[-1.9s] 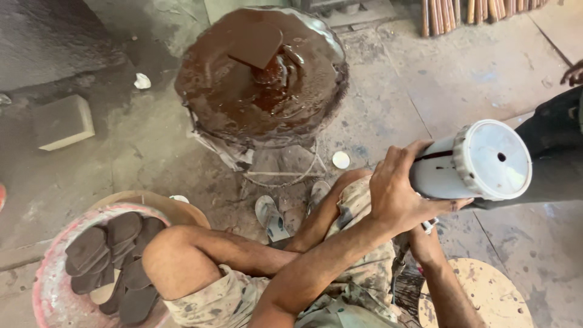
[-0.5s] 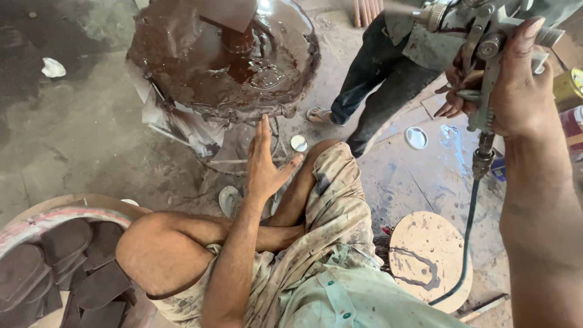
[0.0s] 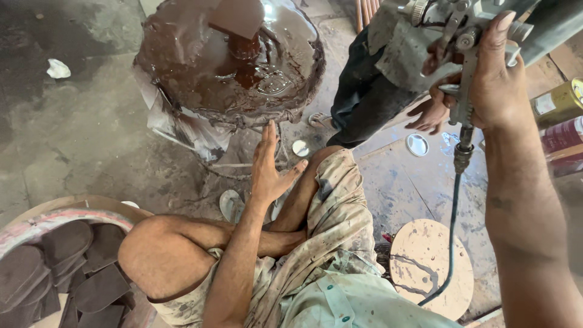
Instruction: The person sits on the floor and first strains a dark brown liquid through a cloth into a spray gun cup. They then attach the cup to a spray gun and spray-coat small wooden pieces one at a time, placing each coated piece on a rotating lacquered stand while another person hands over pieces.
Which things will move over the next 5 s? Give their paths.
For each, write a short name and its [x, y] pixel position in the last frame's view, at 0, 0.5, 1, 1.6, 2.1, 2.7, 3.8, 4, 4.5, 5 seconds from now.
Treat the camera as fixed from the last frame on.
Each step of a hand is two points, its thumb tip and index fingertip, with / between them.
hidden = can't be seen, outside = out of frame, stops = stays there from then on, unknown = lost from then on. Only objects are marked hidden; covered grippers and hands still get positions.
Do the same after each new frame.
spray gun with white cup: [465, 23] [400, 121] [371, 148] [372, 147] [376, 159] [371, 172] [370, 162] [381, 158] [485, 109] [501, 104]
round brown lacquered turntable: [230, 56] [259, 66] [259, 66] [259, 66] [259, 66] [259, 66] [259, 66] [259, 66] [253, 56] [262, 57]
arch-shaped brown wooden piece: hidden hidden [22, 256] [77, 277] [174, 185] [283, 192] [265, 17] [262, 18] [262, 18] [265, 14]
left hand: [305, 162]/[270, 122] [112, 231]/[153, 223] [88, 292]/[69, 298] [46, 291]/[45, 294] [201, 188]/[178, 178] [275, 187]/[266, 181] [244, 6]/[234, 6] [254, 65]/[244, 56] [297, 141]/[275, 120] [338, 140]/[319, 116]
right hand: [512, 25]/[449, 41] [426, 127]/[393, 126] [386, 155]/[368, 158] [381, 157]/[367, 157] [386, 174]/[379, 178] [379, 184]/[368, 188] [377, 176]/[371, 189] [391, 170]/[379, 187] [509, 133]/[453, 135] [530, 127]/[469, 124]

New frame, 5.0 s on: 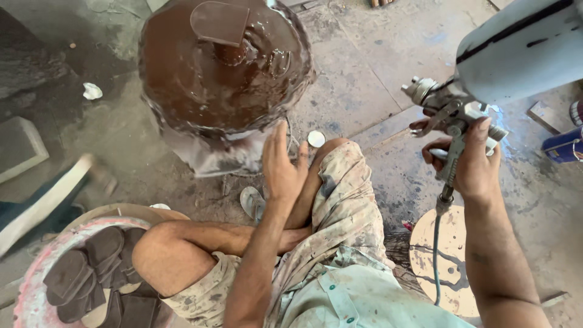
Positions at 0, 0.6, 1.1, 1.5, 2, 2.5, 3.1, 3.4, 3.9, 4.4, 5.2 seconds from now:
spray gun with white cup: [463, 91] [453, 104] [453, 96] [447, 91] [434, 77] [431, 10] [408, 14] [388, 89] [377, 135] [377, 130] [375, 129]
arch-shaped brown wooden piece: [220, 23] [229, 18] [225, 12] [220, 10] [213, 13] [212, 17] [211, 14] [208, 9] stops
arch-shaped brown wooden piece: hidden hidden hidden hidden hidden hidden hidden hidden [69, 268] [69, 268] [57, 271]
left hand: [305, 143]/[283, 121] [247, 142]/[207, 126] [269, 151]/[240, 125] [243, 148]/[207, 122] [257, 152]/[229, 127] [273, 158]/[250, 128] [269, 154]/[250, 129] [220, 149]/[213, 138] [85, 295]/[70, 296] [123, 249]/[100, 253] [67, 268]/[45, 269]
right hand: [491, 117]/[436, 115] [480, 134]/[430, 141] [488, 119]/[430, 128] [485, 112]/[426, 125] [475, 99]/[408, 111] [466, 35]/[423, 68] [434, 31]/[396, 37] [399, 105]/[379, 109] [386, 144]/[373, 148] [389, 141]/[378, 139] [385, 140]/[374, 141]

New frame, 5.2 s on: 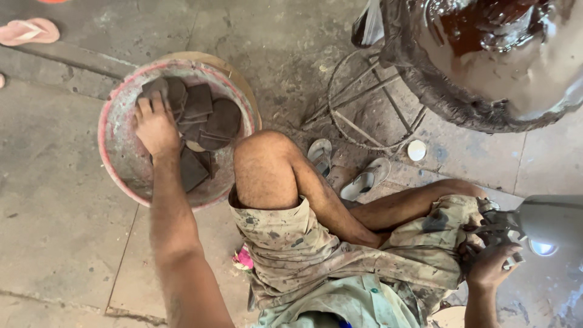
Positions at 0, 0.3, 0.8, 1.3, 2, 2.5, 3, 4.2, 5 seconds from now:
spray gun with white cup: [519, 223] [512, 221] [493, 214] [502, 213] [496, 219] [481, 249] [477, 228] [492, 204] [482, 218]
arch-shaped brown wooden piece: hidden [162, 95] [185, 88] [213, 104] [227, 68] [392, 180] [407, 208] [397, 193] [391, 159]
arch-shaped brown wooden piece: [157, 93] [154, 92] [180, 87] [209, 103] [213, 69] [377, 178] [389, 205] [385, 191] [363, 170]
left hand: [171, 101]/[157, 88] [169, 89]/[133, 84] [191, 90]/[155, 76] [231, 112]/[198, 86] [218, 94]/[202, 71] [384, 175]/[375, 171] [393, 210]/[393, 194] [387, 197]/[382, 193] [374, 182]/[373, 169]
right hand: [523, 244]/[500, 229] [516, 244]/[503, 236] [499, 202]/[485, 203] [504, 221]/[484, 223] [489, 241]/[464, 244] [485, 274]/[456, 276] [478, 252]/[459, 240] [490, 214]/[471, 215] [474, 239]/[454, 235]

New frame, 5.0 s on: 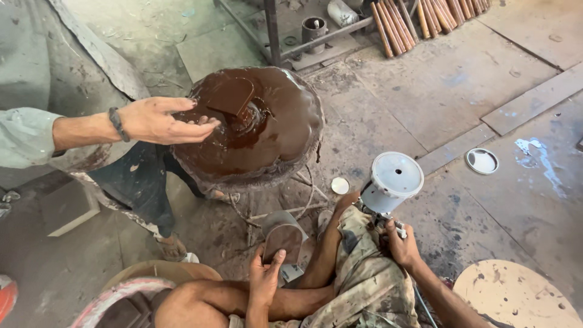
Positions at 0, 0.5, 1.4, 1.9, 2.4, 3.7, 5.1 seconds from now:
spray gun with white cup: [380, 202] [380, 204] [386, 203] [387, 204] [387, 204] [474, 177] [480, 167]
round brown lacquered turntable: [248, 126] [248, 126] [248, 126] [248, 126] [248, 126] [238, 134] [242, 135]
arch-shaped brown wooden piece: [281, 226] [282, 225] [275, 165] [248, 118] [232, 98] [226, 109] [242, 95]
arch-shaped brown wooden piece: [282, 245] [286, 244] [280, 192] [245, 123] [214, 117] [287, 226] [280, 238]
left hand: [281, 252]/[278, 241] [282, 255]/[279, 245] [279, 200]/[273, 193] [246, 131]/[240, 127] [208, 126]/[204, 119] [287, 228]/[279, 225] [280, 245]/[272, 238]
right hand: [388, 221]/[382, 229] [389, 220]/[385, 228] [394, 220]/[387, 231] [395, 220]/[388, 233] [394, 220]/[389, 233] [503, 216]/[442, 192] [507, 201]/[459, 181]

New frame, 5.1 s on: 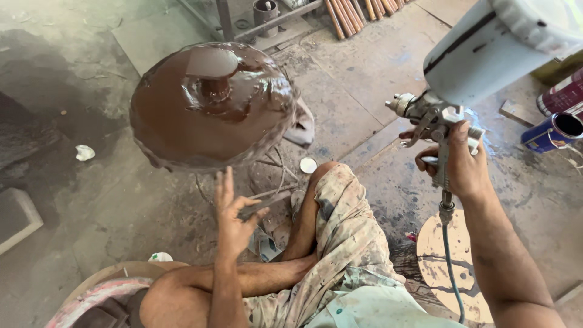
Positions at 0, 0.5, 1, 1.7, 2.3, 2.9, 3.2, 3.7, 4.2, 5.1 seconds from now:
spray gun with white cup: [442, 102] [406, 104] [387, 54] [376, 60] [358, 170] [362, 174] [363, 172] [342, 167] stops
arch-shaped brown wooden piece: [211, 62] [196, 62] [190, 63] stops
arch-shaped brown wooden piece: [266, 204] [262, 197] [270, 195] [279, 194] [275, 191] [271, 191] [272, 202] [277, 200] [275, 194] [274, 192]
left hand: [267, 210]/[259, 205] [256, 204]/[252, 200] [271, 199]/[266, 197] [279, 202]/[273, 196] [278, 195]/[268, 192] [268, 193]/[262, 186] [265, 193]/[261, 190] [257, 189]/[262, 194] [271, 196]/[261, 185] [282, 199]/[272, 188]
right hand: [467, 122]/[424, 120] [435, 117]/[386, 133] [417, 69]/[384, 96] [398, 79]/[368, 86] [368, 182]/[367, 195] [369, 184]/[368, 200] [370, 186]/[368, 201] [353, 177]/[352, 184] [354, 177]/[351, 178] [353, 176]/[353, 186]

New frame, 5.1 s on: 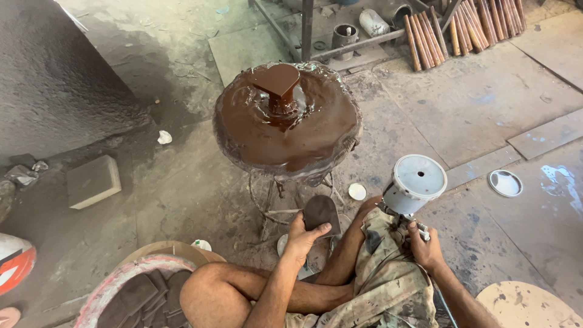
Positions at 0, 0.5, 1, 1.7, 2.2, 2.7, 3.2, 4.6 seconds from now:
spray gun with white cup: [401, 207] [406, 207] [407, 206] [408, 185] [413, 194] [409, 205] [408, 206] [403, 206]
arch-shaped brown wooden piece: [322, 216] [317, 223] [321, 219] [329, 204] [328, 214] [322, 221] [329, 220] [321, 168]
left hand: [329, 226]/[320, 212] [301, 209]/[310, 213] [322, 219]/[319, 214] [323, 199]/[323, 201] [323, 206]/[325, 215] [319, 215]/[319, 214] [324, 220]/[322, 212] [313, 191]/[313, 178]
right hand: [409, 221]/[407, 230] [413, 221]/[406, 228] [415, 223]/[408, 234] [390, 184]/[389, 200] [418, 207]/[415, 224] [416, 219]/[409, 232] [414, 220]/[414, 227] [412, 223]/[409, 227]

